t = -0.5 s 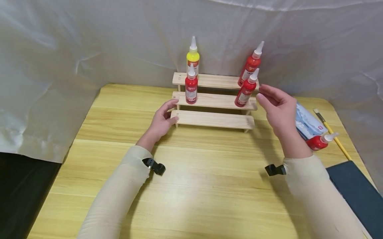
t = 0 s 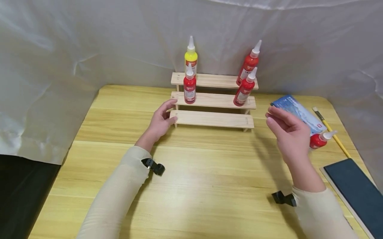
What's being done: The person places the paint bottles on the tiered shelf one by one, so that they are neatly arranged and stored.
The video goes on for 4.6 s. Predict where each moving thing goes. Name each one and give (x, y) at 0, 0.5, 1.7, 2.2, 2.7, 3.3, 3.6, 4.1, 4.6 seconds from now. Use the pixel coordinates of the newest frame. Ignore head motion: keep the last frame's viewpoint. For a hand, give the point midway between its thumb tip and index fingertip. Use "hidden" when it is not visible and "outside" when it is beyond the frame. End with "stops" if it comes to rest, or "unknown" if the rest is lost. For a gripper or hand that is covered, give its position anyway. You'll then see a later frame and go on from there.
red paint bottle: (317, 141) hidden (310, 144) (308, 145) (307, 145) (296, 140) (288, 134) (269, 126) (248, 119)
right hand: (271, 113) (299, 131) (331, 135) (324, 136) (320, 136) (311, 130) (301, 125) (281, 116) (256, 110)

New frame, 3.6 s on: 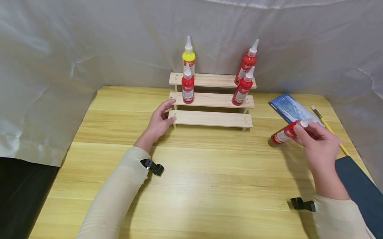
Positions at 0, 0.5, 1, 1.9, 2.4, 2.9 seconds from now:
red paint bottle: (287, 133) (268, 125) (246, 118) (219, 110) (214, 110) (213, 110)
right hand: (299, 124) (280, 115) (254, 109) (223, 100) (216, 101) (216, 100)

